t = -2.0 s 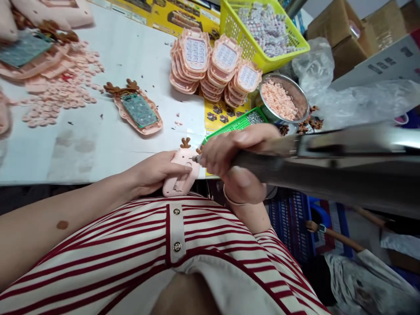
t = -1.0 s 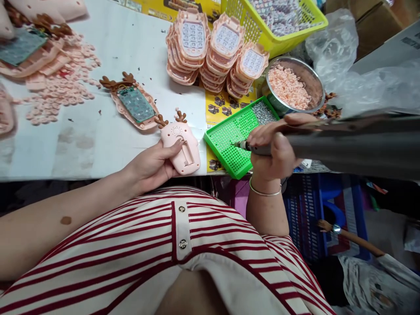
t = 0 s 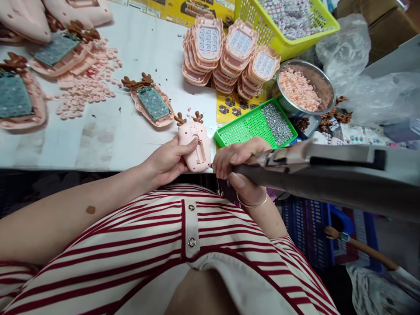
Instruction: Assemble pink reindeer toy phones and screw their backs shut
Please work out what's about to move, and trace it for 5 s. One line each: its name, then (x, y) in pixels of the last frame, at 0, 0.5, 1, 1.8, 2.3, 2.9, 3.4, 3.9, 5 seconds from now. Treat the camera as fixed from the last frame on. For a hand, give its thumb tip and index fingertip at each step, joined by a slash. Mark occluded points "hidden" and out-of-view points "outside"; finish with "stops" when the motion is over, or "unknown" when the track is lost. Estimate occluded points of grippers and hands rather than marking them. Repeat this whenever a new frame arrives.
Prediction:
pink reindeer toy phone: (195, 146) (197, 144) (196, 144) (197, 141) (199, 141) (162, 161) (127, 144) hidden hidden
grey electric screwdriver: (322, 175) (340, 141) (336, 139) (303, 178) (314, 181) (313, 158) stops
pink antlered back shell with circuit board: (153, 103) (153, 103) (153, 103) (153, 103) (153, 103) (153, 103) (153, 103) (157, 95) (105, 99)
left hand: (201, 141)/(201, 131) (205, 140)/(203, 131) (204, 139)/(202, 131) (203, 136)/(202, 127) (205, 136)/(203, 129) (151, 181)/(176, 142) (116, 155)/(137, 118) outside (45, 70)/(115, 73)
right hand: (228, 183)/(238, 162) (274, 135)/(284, 120) (276, 134)/(283, 121) (207, 183)/(219, 166) (238, 189)/(248, 167) (169, 190)/(172, 161) (130, 168)/(133, 150) (151, 110)/(166, 83) (214, 57)/(205, 64)

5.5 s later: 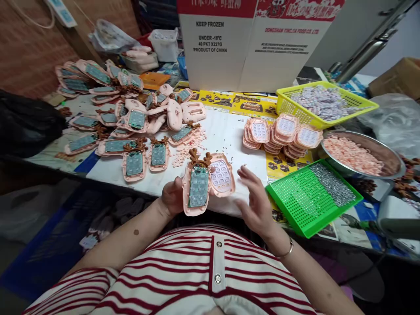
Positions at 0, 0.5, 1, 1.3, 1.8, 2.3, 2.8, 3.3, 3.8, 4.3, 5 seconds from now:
pink antlered back shell with circuit board: (198, 187) (203, 190) (210, 176) (215, 178) (205, 176) (201, 187) (204, 198) (204, 211) (204, 210) (211, 188) (207, 190)
pink front shell with white keypad: (221, 175) (224, 184) (223, 178) (221, 181) (239, 176) (242, 177) (236, 176) (234, 171) (234, 171) (237, 179) (232, 178)
left hand: (181, 176)/(208, 173) (196, 182)/(210, 184) (224, 172)/(218, 165) (228, 176)/(222, 166) (197, 156)/(214, 159) (203, 161)/(210, 170) (215, 188)/(211, 181) (220, 204)/(220, 199) (219, 203)/(220, 198) (221, 179)/(220, 176) (217, 180)/(222, 178)
right hand: (236, 190)/(228, 177) (234, 181)/(218, 178) (226, 181)/(221, 166) (218, 186)/(217, 167) (246, 177)/(237, 169) (251, 175)/(240, 171) (242, 177)/(238, 176) (211, 182)/(211, 178) (218, 177)/(219, 175) (248, 175)/(252, 169) (243, 174)/(228, 170)

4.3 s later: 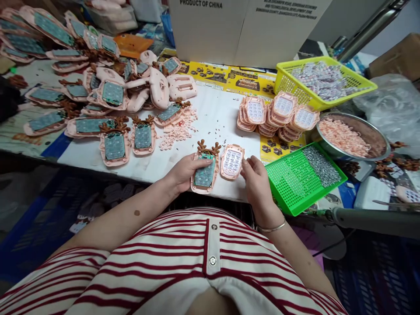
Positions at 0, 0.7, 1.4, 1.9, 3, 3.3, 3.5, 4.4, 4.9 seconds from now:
pink antlered back shell with circuit board: (205, 171) (200, 173) (210, 194) (207, 200) (211, 180) (213, 181) (210, 178) (200, 167) (209, 165)
pink front shell with white keypad: (232, 162) (227, 160) (232, 164) (231, 163) (233, 167) (234, 165) (234, 166) (217, 167) (216, 168)
left hand: (215, 161)/(214, 159) (211, 162)/(216, 161) (223, 182)/(222, 183) (220, 185)/(223, 188) (216, 163)/(227, 151) (220, 164)/(231, 154) (214, 158)/(224, 146) (202, 149)/(211, 146) (212, 149)/(209, 138)
right hand: (244, 157)/(248, 151) (239, 156)/(223, 151) (241, 170)/(220, 160) (240, 167)/(222, 160) (236, 172)/(224, 164) (234, 170)/(221, 162) (238, 170)/(224, 160) (220, 173)/(209, 161) (208, 178)/(204, 155)

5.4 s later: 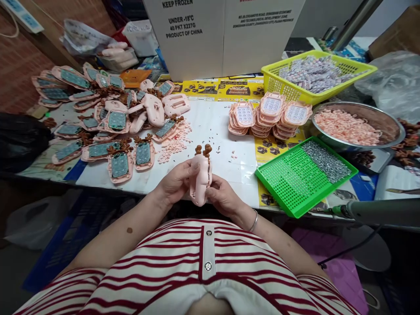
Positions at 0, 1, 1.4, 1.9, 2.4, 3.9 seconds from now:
pink antlered back shell with circuit board: (199, 179) (198, 177) (199, 177) (200, 177) (210, 175) (189, 169)
pink front shell with white keypad: (207, 180) (206, 176) (207, 176) (203, 180) (211, 169) (188, 175)
left hand: (204, 164)/(209, 163) (207, 167)/(202, 155) (209, 170)/(205, 156) (203, 171)/(204, 165) (208, 178)/(206, 168) (162, 143)/(171, 144)
right hand: (204, 189)/(198, 180) (207, 180)/(201, 162) (206, 183)/(199, 163) (204, 188)/(201, 179) (209, 183)/(211, 171) (189, 190)/(193, 179)

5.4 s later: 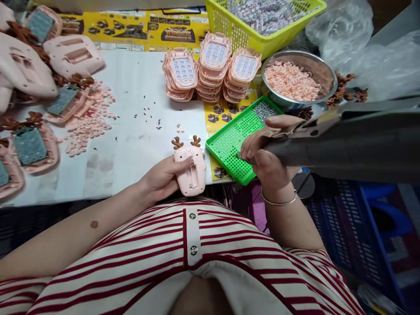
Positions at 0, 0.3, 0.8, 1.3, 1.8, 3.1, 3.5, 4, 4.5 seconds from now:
grey electric screwdriver: hidden (318, 130) (309, 133) (291, 138) (261, 147) (306, 124) (297, 134) hidden (265, 132)
left hand: (197, 157)/(199, 156) (197, 157)/(202, 153) (197, 157)/(201, 154) (199, 171)/(201, 162) (199, 172)/(202, 160) (199, 171)/(200, 160) (200, 171)/(201, 163) (201, 170)/(200, 162) (197, 170)/(197, 165)

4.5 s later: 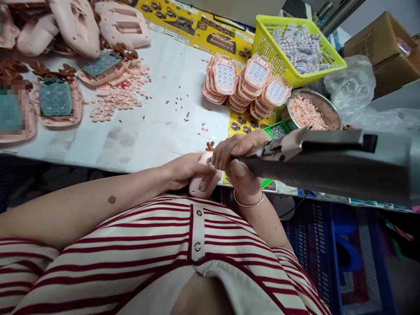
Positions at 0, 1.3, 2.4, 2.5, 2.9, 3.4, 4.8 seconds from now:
grey electric screwdriver: (322, 164) (346, 181) (324, 188) (326, 198) (344, 177) (337, 172) (327, 208)
pink antlered back shell with circuit board: (205, 175) (205, 154) (206, 155) (205, 155) (205, 154) (205, 154) (207, 152)
left hand: (219, 172)/(217, 167) (211, 153)/(213, 145) (212, 153)/(214, 144) (212, 153)/(213, 143) (211, 152)/(213, 144) (211, 152)/(212, 144) (214, 150)/(213, 140)
right hand: (227, 166)/(236, 154) (310, 172)/(316, 158) (247, 190)/(251, 175) (266, 193)/(268, 178) (291, 165)/(292, 152) (276, 160)/(280, 154) (248, 199)/(257, 180)

